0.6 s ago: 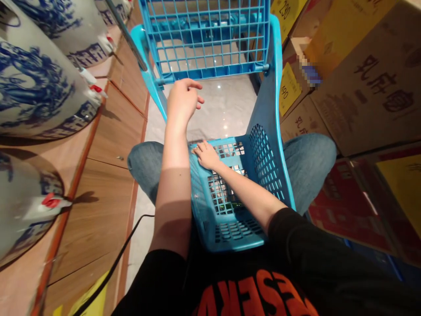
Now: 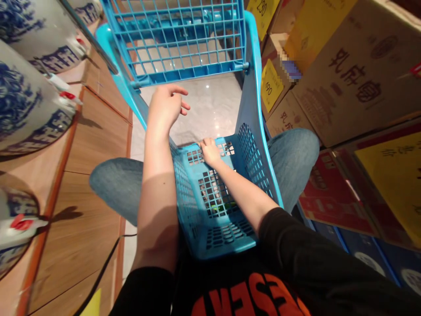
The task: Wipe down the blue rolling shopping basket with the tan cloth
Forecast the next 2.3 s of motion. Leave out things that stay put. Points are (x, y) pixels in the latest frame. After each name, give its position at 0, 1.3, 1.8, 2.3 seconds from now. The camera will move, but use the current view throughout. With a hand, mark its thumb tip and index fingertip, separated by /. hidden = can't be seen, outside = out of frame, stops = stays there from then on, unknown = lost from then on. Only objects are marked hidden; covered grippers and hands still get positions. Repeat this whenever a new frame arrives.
tan cloth: (203, 145) hidden (192, 160) (192, 154)
left hand: (180, 100)/(189, 94) (187, 106)/(195, 103) (187, 108)/(195, 106) (185, 105)/(195, 101)

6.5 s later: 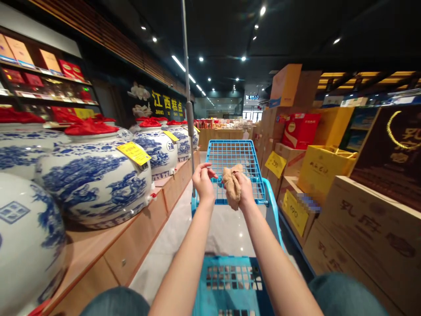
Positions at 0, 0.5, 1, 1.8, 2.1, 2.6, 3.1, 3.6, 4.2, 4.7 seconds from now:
tan cloth: (232, 185) (246, 160) (235, 167) (239, 162) (234, 164) (231, 168) (233, 168) (241, 165) (224, 173) (225, 173)
blue rolling shopping basket: (233, 235) (232, 221) (234, 215) stops
left hand: (207, 170)/(210, 167) (215, 173)/(220, 169) (223, 177)/(228, 173) (223, 177)/(229, 176) (220, 177)/(226, 176) (221, 177)/(227, 178) (220, 177)/(227, 177) (220, 177)/(226, 177) (213, 175)/(219, 175) (210, 175)/(217, 174)
right hand: (233, 173)/(229, 176) (243, 163)/(242, 155) (246, 174)/(237, 169) (246, 176)/(237, 168) (239, 178)/(230, 171) (235, 180)/(224, 175) (231, 183)/(223, 176) (233, 178)/(236, 160) (225, 185)/(214, 177) (226, 187)/(215, 177)

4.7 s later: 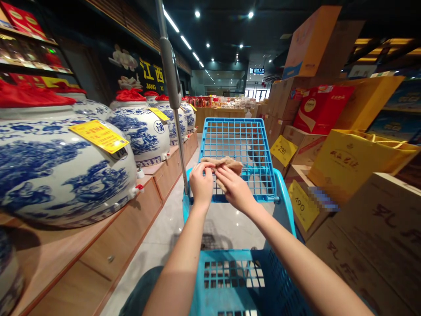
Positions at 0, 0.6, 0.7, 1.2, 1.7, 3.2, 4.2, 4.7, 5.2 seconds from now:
tan cloth: (225, 166) (222, 172) (217, 167) (216, 174) (238, 157) (226, 163) (275, 144) (254, 161) (254, 169)
left hand: (206, 169)/(215, 169) (206, 169)/(215, 169) (206, 169)/(214, 169) (204, 167)/(212, 166) (206, 168)/(215, 167) (213, 169)/(221, 169) (214, 171)/(223, 171) stops
right hand: (227, 185)/(213, 172) (222, 186)/(208, 179) (225, 182)/(212, 176) (224, 187)/(210, 176) (244, 176)/(235, 161) (230, 180)/(221, 168) (267, 168)/(264, 150) (255, 170)/(249, 166) (256, 175)/(252, 173)

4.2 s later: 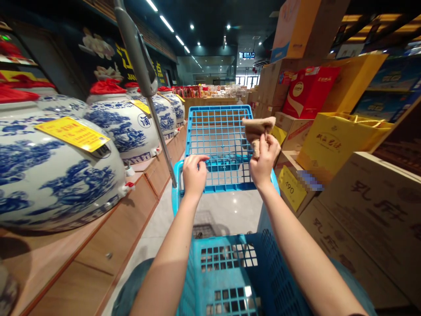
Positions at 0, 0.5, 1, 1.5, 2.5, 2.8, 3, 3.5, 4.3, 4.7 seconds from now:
tan cloth: (259, 130) (239, 149) (240, 157) (239, 168) (235, 158) (230, 161) (227, 159) (229, 175) (214, 271) (210, 262)
blue rolling shopping basket: (226, 218) (225, 218) (227, 219) (226, 229) (236, 240) (237, 236) (236, 231) (234, 223) (244, 245) (244, 242)
left hand: (200, 162)/(209, 162) (201, 163)/(210, 162) (203, 163)/(212, 163) (210, 171)/(220, 172) (208, 170)/(217, 170) (209, 170)/(218, 170) (209, 169)/(216, 164) (208, 128)/(210, 111) (210, 149)/(221, 148) (207, 149)/(218, 151)
right hand: (253, 155)/(250, 138) (242, 159)/(235, 154) (243, 163)/(239, 162) (243, 171)/(240, 172) (230, 177)/(226, 167) (224, 181)/(221, 167) (227, 172)/(219, 166) (220, 148)/(222, 131) (219, 207)/(221, 218) (230, 293)/(212, 283)

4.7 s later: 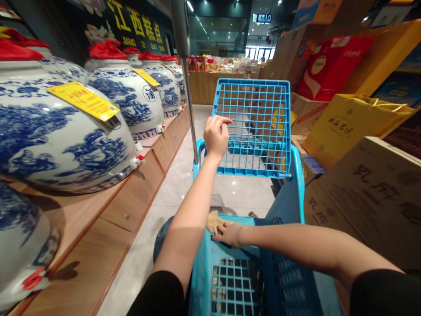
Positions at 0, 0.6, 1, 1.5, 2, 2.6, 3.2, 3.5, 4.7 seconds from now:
tan cloth: (214, 223) (236, 107) (219, 120) (225, 116) (243, 117) (236, 90) (239, 99) (228, 98) (230, 102)
blue rolling shopping basket: (249, 206) (242, 199) (243, 195) (245, 195) (245, 197) (244, 189) (241, 188) (244, 189) (245, 190)
left hand: (219, 123)/(230, 125) (208, 123)/(216, 119) (199, 119)/(205, 110) (207, 120)/(210, 111) (241, 129)/(231, 109) (226, 97)/(236, 85) (233, 111)/(245, 107) (223, 109)/(233, 101) (224, 111)/(233, 102)
right hand: (230, 245)/(215, 239) (246, 114)/(234, 111) (217, 140)/(209, 140) (231, 135)/(220, 133) (249, 125)/(251, 107) (257, 118)/(254, 108) stops

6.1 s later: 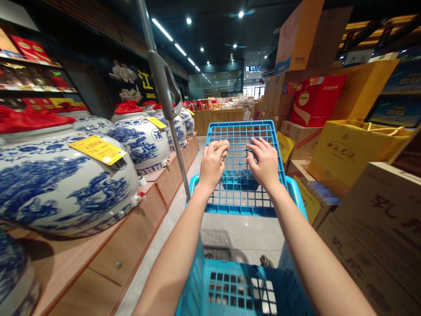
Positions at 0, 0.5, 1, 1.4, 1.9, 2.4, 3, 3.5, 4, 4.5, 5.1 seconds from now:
tan cloth: (223, 151) (224, 154) (223, 151) (221, 151) (221, 152) (242, 158) (240, 157) (214, 147) (216, 148) (235, 154) (236, 156)
left hand: (218, 159)/(229, 147) (219, 159)/(228, 155) (218, 159)/(229, 154) (215, 157)/(224, 152) (217, 158)/(225, 159) (236, 165)/(248, 163) (232, 163)/(244, 159) (211, 156)/(221, 146) (210, 156)/(222, 149) (231, 164)/(238, 144) (209, 153)/(209, 137)
right hand: (248, 153)/(243, 147) (249, 154)/(243, 148) (249, 154)/(243, 149) (249, 154)/(243, 148) (249, 154)/(243, 148) (251, 154)/(244, 148) (251, 153)/(244, 148) (251, 153)/(243, 148) (252, 153)/(243, 148) (249, 152)/(243, 146) (239, 159)/(229, 157)

